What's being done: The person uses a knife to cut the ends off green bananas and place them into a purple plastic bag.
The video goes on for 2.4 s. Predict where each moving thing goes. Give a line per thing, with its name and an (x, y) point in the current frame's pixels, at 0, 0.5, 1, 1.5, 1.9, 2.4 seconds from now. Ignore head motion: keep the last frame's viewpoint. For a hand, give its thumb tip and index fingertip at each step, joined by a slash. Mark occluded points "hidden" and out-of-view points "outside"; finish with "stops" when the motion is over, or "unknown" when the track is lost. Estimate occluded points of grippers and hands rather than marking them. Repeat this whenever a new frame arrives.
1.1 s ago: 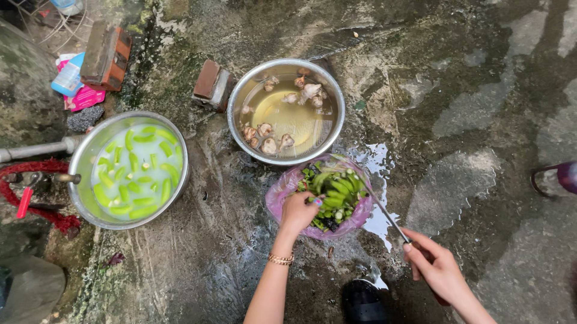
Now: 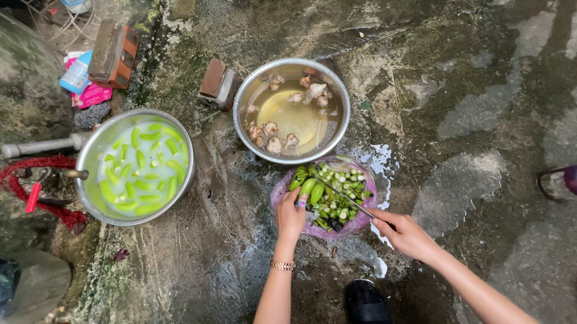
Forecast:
kitchen knife: (354, 204) (344, 201) (359, 201) (353, 225) (348, 227) (358, 228)
small unpeeled green banana: (308, 189) (306, 188) (311, 192) (314, 209) (313, 212) (309, 211)
left hand: (309, 194)/(298, 185) (313, 199)/(300, 189) (316, 203)/(305, 191) (322, 214)/(311, 201) (316, 215)/(310, 205) (315, 211)/(306, 203)
right hand: (372, 220)/(364, 207) (365, 221)/(358, 212) (380, 226)/(371, 212) (376, 252)/(369, 232) (373, 257)/(365, 233) (368, 245)/(362, 226)

